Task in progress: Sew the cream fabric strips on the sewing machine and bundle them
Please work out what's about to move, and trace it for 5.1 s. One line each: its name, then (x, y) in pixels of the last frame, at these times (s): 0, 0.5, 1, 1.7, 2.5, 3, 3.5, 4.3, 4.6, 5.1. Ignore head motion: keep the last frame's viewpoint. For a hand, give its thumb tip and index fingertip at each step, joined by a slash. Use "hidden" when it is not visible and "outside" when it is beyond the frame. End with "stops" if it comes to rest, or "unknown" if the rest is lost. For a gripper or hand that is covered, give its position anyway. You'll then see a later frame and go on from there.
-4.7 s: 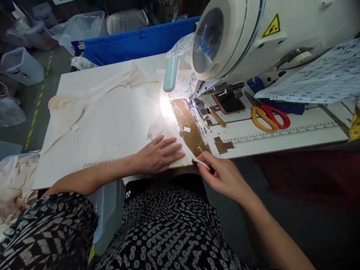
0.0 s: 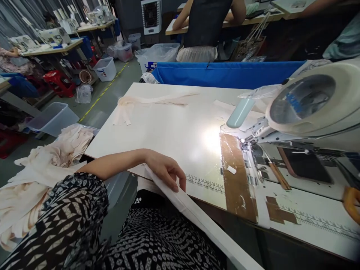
small black scraper tool with white wrap: hidden hidden hidden (195, 151) (199, 161) (196, 151) (201, 162) (198, 157) (198, 158) (207, 177)
cream fabric piece: (188, 206) (199, 187) (195, 188) (193, 186) stops
left hand: (178, 194)/(180, 196) (192, 156)/(193, 155) (188, 166)/(194, 159) (187, 168)/(191, 157) (186, 167)/(191, 157) (186, 167)/(191, 157) (185, 166)/(191, 157) (185, 165)/(192, 158) (184, 164)/(191, 158) (183, 169)/(191, 160)

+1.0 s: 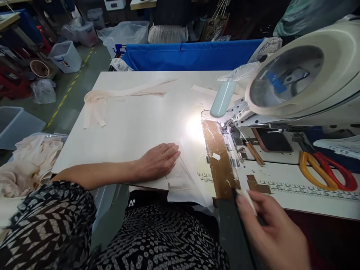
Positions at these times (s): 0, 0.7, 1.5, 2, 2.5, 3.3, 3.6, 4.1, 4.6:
small black scraper tool with white wrap: hidden (180, 144) (185, 154) (181, 144) (187, 155) (183, 150) (183, 151) (194, 170) (190, 162)
cream fabric piece: (184, 182) (178, 178) (178, 178) (178, 178) (177, 177) (177, 177) (176, 177) (179, 178) (179, 179)
left hand: (175, 162)/(180, 153) (174, 163)/(177, 151) (173, 162)/(177, 151) (173, 162)/(177, 150) (172, 162)/(177, 150) (171, 160)/(177, 151) (171, 160)/(177, 152) (171, 165)/(178, 154) (172, 172)/(181, 159)

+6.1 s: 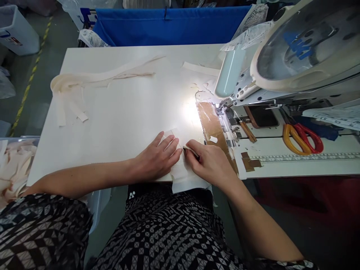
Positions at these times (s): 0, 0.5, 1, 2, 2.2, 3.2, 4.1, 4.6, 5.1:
small black scraper tool with white wrap: (190, 151) (198, 156) (194, 157) (198, 159) (196, 157) (192, 150) (189, 150) (207, 153) (197, 153)
cream fabric piece: (183, 171) (184, 170) (182, 171) (183, 171) (183, 171) (181, 160) (180, 163) (185, 163) (184, 163)
left hand: (172, 161)/(179, 150) (172, 164)/(181, 153) (179, 169)/(184, 156) (176, 169)/(184, 157) (176, 169)/(185, 157) (174, 160)/(183, 148) (174, 161)/(182, 148) (173, 162)/(183, 151) (173, 164)/(185, 156)
right hand: (188, 151)/(194, 157) (197, 159)/(197, 161) (194, 158)/(191, 156) (198, 161)/(196, 161) (195, 158)/(193, 158) (192, 152)/(188, 147) (189, 151)/(186, 152) (205, 154)/(202, 150) (196, 155)/(193, 151)

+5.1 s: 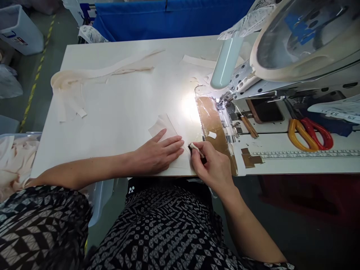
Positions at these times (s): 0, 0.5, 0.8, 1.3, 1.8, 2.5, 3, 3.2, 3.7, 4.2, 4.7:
small black scraper tool with white wrap: (194, 149) (194, 148) (194, 149) (192, 147) (189, 146) (196, 152) (198, 160) (204, 164) (196, 148) (198, 154) (203, 158)
cream fabric piece: (181, 158) (181, 160) (181, 159) (180, 159) (179, 160) (180, 161) (181, 161) (184, 161) (180, 148) stops
left hand: (170, 159)/(182, 151) (173, 160)/(182, 153) (174, 159)/(181, 154) (174, 160)/(183, 153) (173, 160)/(183, 153) (174, 162)/(184, 154) (174, 162)/(184, 155) (175, 163)/(183, 152) (175, 158)/(185, 147) (175, 158)/(185, 147) (180, 164)/(189, 153)
right hand: (193, 150)/(190, 147) (193, 150)/(191, 148) (193, 150)/(190, 147) (191, 149)/(189, 147) (188, 147)/(185, 145) (195, 154)/(193, 153) (197, 161)/(193, 161) (203, 164)/(200, 165) (196, 149)/(192, 147) (198, 156)/(193, 156) (203, 158)/(199, 156)

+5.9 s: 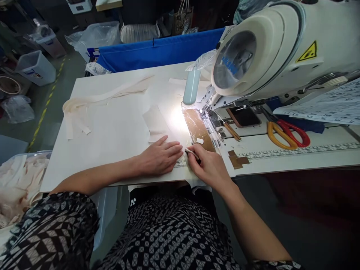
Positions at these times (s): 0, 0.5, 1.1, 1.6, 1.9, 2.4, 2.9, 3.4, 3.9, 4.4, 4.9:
small black scraper tool with white wrap: (191, 153) (190, 153) (199, 160) (196, 163) (203, 168) (194, 153) (203, 162) (193, 153) (201, 158) (200, 163) (197, 152)
cream fabric piece: (166, 133) (166, 134) (167, 135) (167, 135) (166, 135) (165, 125) (166, 125) (167, 126) (167, 126) (167, 126) (165, 116)
left hand: (174, 160)/(182, 151) (175, 164)/(183, 154) (176, 168)/(186, 158) (175, 168)/(187, 158) (174, 165)/(184, 155) (179, 165)/(186, 155) (178, 166)/(185, 156) (178, 165)/(185, 155) (178, 168)/(187, 158) (178, 169)/(189, 159) (177, 155)/(183, 146)
right hand: (189, 153)/(186, 153) (189, 153)/(186, 154) (198, 161)/(196, 161) (197, 164)/(193, 165) (204, 168)/(200, 169) (192, 155)/(190, 155) (202, 163)/(200, 165) (192, 153)/(189, 154) (202, 159)/(199, 159) (201, 164)/(198, 167) (196, 153)/(193, 153)

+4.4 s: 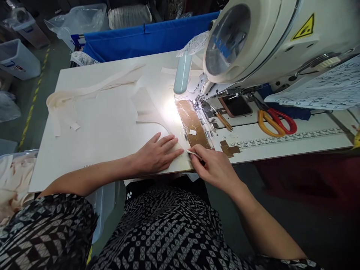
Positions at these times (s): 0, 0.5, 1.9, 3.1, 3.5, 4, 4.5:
small black scraper tool with white wrap: (193, 154) (190, 143) (196, 151) (202, 154) (202, 152) (208, 161) (194, 147)
cream fabric piece: (160, 119) (157, 108) (163, 111) (163, 109) (165, 110) (165, 111) (161, 106)
left hand: (172, 161)/(182, 150) (170, 147)/(176, 138) (179, 161)/(188, 151) (180, 158)/(186, 149) (180, 163)/(190, 152) (181, 162)/(189, 152) (181, 157)/(186, 147)
right hand: (194, 155)/(191, 158) (189, 144)/(186, 145) (196, 153)/(195, 156) (201, 155)/(199, 158) (200, 153)/(199, 155) (207, 162)/(203, 163) (192, 147)/(191, 149)

